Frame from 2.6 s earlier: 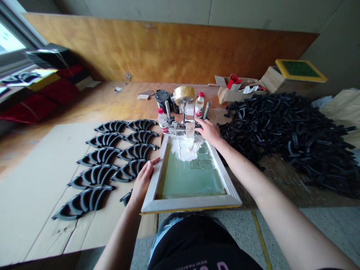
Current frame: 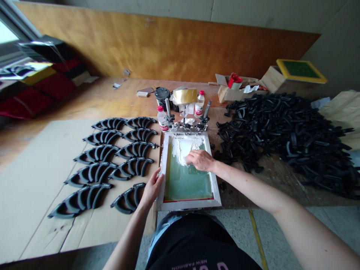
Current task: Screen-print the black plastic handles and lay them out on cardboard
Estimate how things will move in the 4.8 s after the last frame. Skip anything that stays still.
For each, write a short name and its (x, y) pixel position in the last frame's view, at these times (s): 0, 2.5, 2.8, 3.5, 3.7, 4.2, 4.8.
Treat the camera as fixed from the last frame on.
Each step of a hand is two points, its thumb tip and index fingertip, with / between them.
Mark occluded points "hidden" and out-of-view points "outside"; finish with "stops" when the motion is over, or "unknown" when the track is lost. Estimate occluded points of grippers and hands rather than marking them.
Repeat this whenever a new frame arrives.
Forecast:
screen-printing frame with green mesh: (188, 170) (190, 130) (190, 164) (188, 169) (189, 169) (191, 162) (212, 125)
small wooden squeegee: (190, 158) (193, 124) (193, 124) (189, 160) (189, 163) (187, 122) (187, 122)
black plastic handle: hidden (187, 156) hidden hidden hidden hidden (173, 165)
left hand: (164, 175)/(161, 169) (137, 132)/(153, 133) (146, 154)/(158, 154) (162, 172)/(162, 169) (162, 172)/(162, 169) (149, 153)/(157, 152) (167, 169)/(174, 173)
right hand: (193, 158)/(190, 159) (190, 159)/(186, 156) (210, 148)/(207, 147) (193, 160)/(191, 162) (192, 160)/(187, 161) (207, 125)/(206, 120) (179, 170)/(179, 168)

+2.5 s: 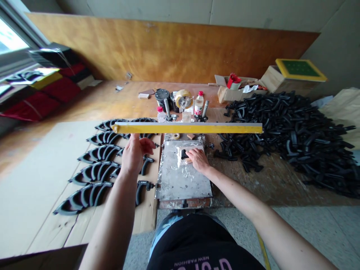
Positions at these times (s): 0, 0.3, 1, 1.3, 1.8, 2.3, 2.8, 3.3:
screen-printing frame with green mesh: (187, 128) (188, 162) (188, 168) (188, 168) (189, 161) (209, 124) stops
small wooden squeegee: (187, 117) (187, 117) (185, 155) (185, 159) (183, 121) (183, 121) hidden hidden
black plastic handle: (186, 154) hidden hidden hidden hidden (171, 163) (106, 223) (101, 206)
left hand: (135, 130)/(151, 132) (144, 151)/(156, 152) (161, 170)/(162, 167) (161, 170)/(161, 167) (147, 150)/(156, 150) (165, 167)/(172, 171) (105, 220)/(115, 230) unknown
right hand: (189, 158)/(185, 155) (208, 146)/(206, 145) (191, 159)/(189, 161) (190, 158)/(185, 159) (205, 125)/(204, 120) (177, 168)/(178, 166) (131, 214)/(133, 203) (133, 214)/(133, 201)

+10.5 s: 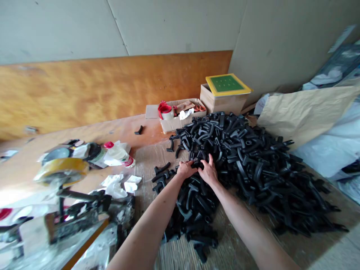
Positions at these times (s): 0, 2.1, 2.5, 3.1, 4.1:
bunch of black plastic handles: (196, 187) (179, 243) stops
bunch of black plastic handles: (295, 199) (283, 204) (258, 209) (216, 200) (229, 203)
left hand: (197, 168)/(194, 163) (278, 210)/(284, 212) (253, 221)/(252, 216) (224, 214)/(219, 206) (254, 231)/(247, 215)

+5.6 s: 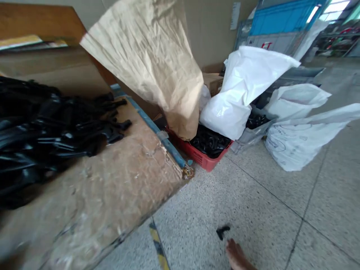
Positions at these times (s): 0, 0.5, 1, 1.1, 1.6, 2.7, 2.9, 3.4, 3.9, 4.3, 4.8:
black plastic handle: (223, 231) (226, 220) hidden hidden hidden hidden hidden hidden hidden hidden hidden

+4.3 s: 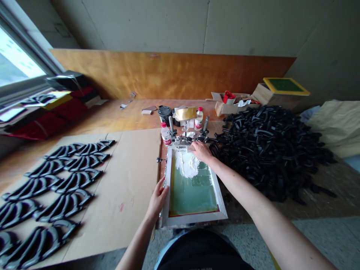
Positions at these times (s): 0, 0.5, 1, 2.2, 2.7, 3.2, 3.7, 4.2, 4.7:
screen-printing frame with green mesh: (193, 184) (194, 183) (193, 183) (176, 148) (184, 146) (192, 179) (192, 183) (192, 184) (191, 148)
small wooden squeegee: (193, 145) (189, 167) (194, 170) (193, 135) (193, 135) (193, 135) (192, 159) (194, 166) (192, 134)
black plastic handle: hidden hidden hidden (145, 190) (146, 198) (146, 198) (146, 198) (146, 198) hidden
black plastic handle: hidden hidden hidden (224, 162) (195, 166) hidden hidden hidden (196, 165)
left hand: (170, 185)/(165, 178) (169, 185)/(166, 180) (169, 185)/(166, 180) (152, 187)/(149, 200) (152, 153)/(158, 155) (157, 171)/(164, 169) (169, 185)/(167, 179) (169, 184)/(166, 179) (156, 147)/(160, 144)
right hand: (192, 152)/(191, 147) (194, 168)/(191, 169) (194, 171)/(190, 170) (218, 167)/(221, 166) (196, 171)/(195, 169) (208, 156)/(208, 153) (191, 161)/(190, 163) (191, 169)/(190, 169) (210, 146)/(210, 145)

